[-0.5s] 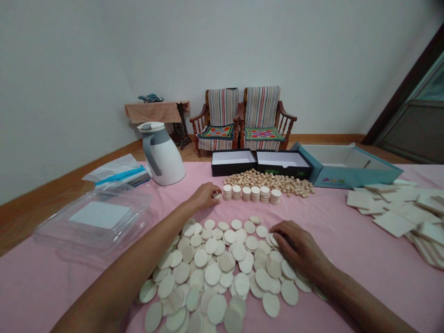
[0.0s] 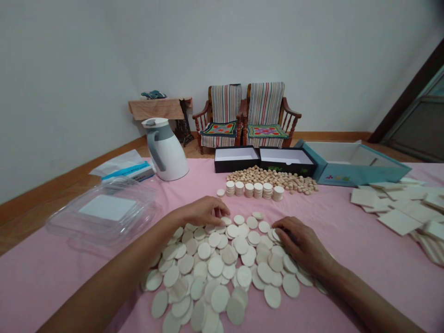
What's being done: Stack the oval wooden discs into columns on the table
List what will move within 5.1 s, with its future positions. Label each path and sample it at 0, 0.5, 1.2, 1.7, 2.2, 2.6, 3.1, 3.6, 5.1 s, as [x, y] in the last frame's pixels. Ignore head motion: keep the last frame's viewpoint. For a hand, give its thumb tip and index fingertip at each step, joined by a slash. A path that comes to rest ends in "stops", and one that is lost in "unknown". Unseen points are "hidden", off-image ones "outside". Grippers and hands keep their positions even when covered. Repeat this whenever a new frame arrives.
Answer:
oval wooden disc: [226, 221] [219, 196] [219, 189] [221, 190] [220, 191] [220, 191] hidden hidden hidden
oval wooden disc: [213, 219] [213, 219] [213, 219] [213, 219] [215, 218] [214, 190] [220, 190] [221, 191] hidden
oval wooden disc: [239, 219] [239, 219] [239, 219] [239, 219] [239, 219] [239, 219] [239, 219] [239, 219] [220, 190]
left hand: [225, 226]/[231, 218] [218, 202]/[222, 195] [220, 193]/[218, 189] [223, 195]/[219, 190] [208, 223]/[221, 220] [211, 195]/[217, 188] [223, 196]/[222, 190] [234, 220]/[241, 212] [222, 194]/[221, 184]

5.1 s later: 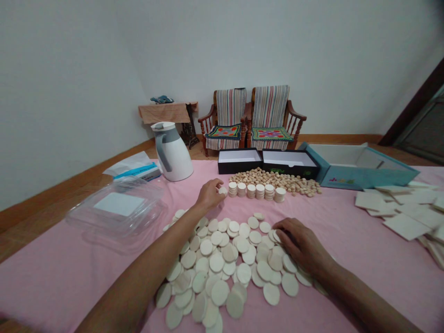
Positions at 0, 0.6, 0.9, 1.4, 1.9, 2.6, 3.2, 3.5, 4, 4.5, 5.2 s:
oval wooden disc: [234, 227] [234, 227] [234, 225] [223, 190] [223, 190] [223, 189] [223, 189] [223, 189] [223, 189] [223, 189] hidden
oval wooden disc: [222, 226] [222, 226] [222, 226] [222, 226] [222, 226] [222, 226] [223, 226] [227, 224] [229, 215] [230, 214] [222, 188]
left hand: [224, 195]/[224, 185] [227, 201]/[229, 195] [233, 233]/[242, 224] [224, 194]/[225, 185] [224, 194]/[225, 183] [225, 203]/[227, 201] [223, 222]/[229, 220] [223, 225]/[228, 222] [224, 211]/[228, 210] [226, 219]/[234, 213] [223, 191]/[223, 189]

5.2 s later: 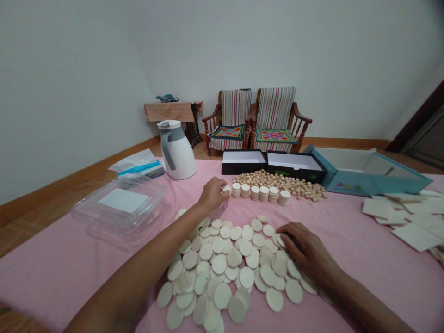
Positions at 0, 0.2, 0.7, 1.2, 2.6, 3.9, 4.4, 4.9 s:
oval wooden disc: [216, 224] [216, 224] [217, 224] [221, 207] [227, 188] stops
oval wooden disc: [257, 225] [257, 225] [257, 225] [257, 225] [257, 225] [257, 226] [238, 204] [226, 206]
left hand: [226, 192]/[227, 189] [229, 192]/[228, 190] [219, 224]/[226, 219] [219, 211]/[225, 206] [228, 192]/[229, 180] [236, 251]/[240, 244] [219, 242]/[229, 242] [203, 228]/[212, 227]
right hand: [283, 237]/[278, 237] [283, 237]/[278, 237] [283, 237]/[278, 237] [283, 238]/[278, 237] [283, 236]/[278, 237] [263, 220]/[256, 218] [244, 207]/[239, 203] [235, 205]/[226, 204]

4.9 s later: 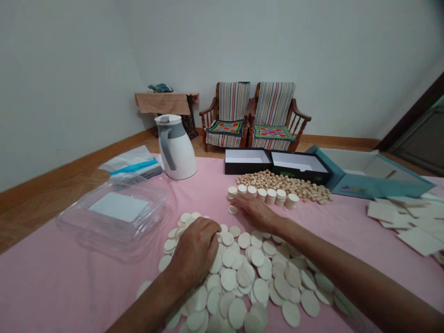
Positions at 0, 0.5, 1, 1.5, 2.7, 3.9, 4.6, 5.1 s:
oval wooden disc: hidden [235, 232] [245, 220] [236, 210] [233, 209] [233, 209] hidden hidden
oval wooden disc: hidden hidden hidden [244, 240] [243, 242] [256, 221] [231, 206] [231, 206]
right hand: [243, 209]/[232, 208] [240, 238]/[230, 231] [252, 220]/[244, 213] [239, 215]/[239, 210] [251, 244]/[243, 239] [260, 227]/[257, 220] [232, 211]/[230, 202] [234, 212]/[234, 204]

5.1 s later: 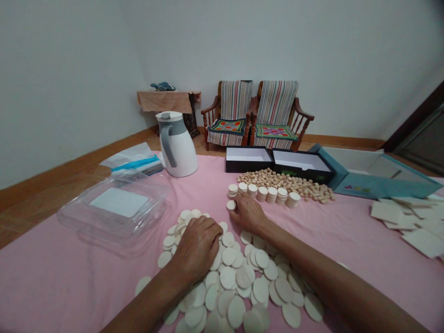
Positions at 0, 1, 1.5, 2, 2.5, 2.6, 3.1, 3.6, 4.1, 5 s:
oval wooden disc: hidden [229, 226] [242, 216] [230, 202] [230, 202] [230, 202] [230, 202] hidden hidden hidden
oval wooden disc: [246, 238] [246, 238] [246, 238] [246, 238] [246, 238] [246, 236] [245, 226] [229, 202] stops
left hand: [216, 237]/[223, 239] [214, 236]/[221, 238] [215, 236]/[222, 238] [215, 237]/[222, 239] [215, 237]/[222, 238] [215, 236]/[222, 238] [214, 236]/[222, 238] [215, 238]/[222, 238] [215, 219]/[223, 210] [221, 211]/[225, 215]
right hand: [233, 210]/[234, 202] [237, 227]/[229, 224] [244, 222]/[245, 217] [231, 208]/[229, 202] [254, 237]/[245, 231] [256, 243]/[246, 234] [247, 232]/[242, 224] [229, 207]/[227, 200] [248, 212]/[244, 219] [242, 210]/[235, 211]

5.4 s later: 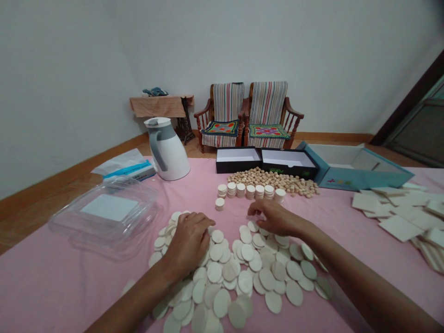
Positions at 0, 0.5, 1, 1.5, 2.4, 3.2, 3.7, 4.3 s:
oval wooden disc: [253, 226] [248, 217] [224, 198] [220, 200] [220, 200] hidden hidden hidden
oval wooden disc: [244, 230] [244, 230] [244, 230] [244, 230] [243, 228] [220, 199] stops
right hand: [261, 221]/[251, 217] [254, 221]/[245, 214] [226, 203]/[226, 198] [231, 203]/[230, 200] [251, 227]/[237, 227] [227, 203]/[222, 196] [223, 216]/[224, 221] [225, 215]/[223, 219]

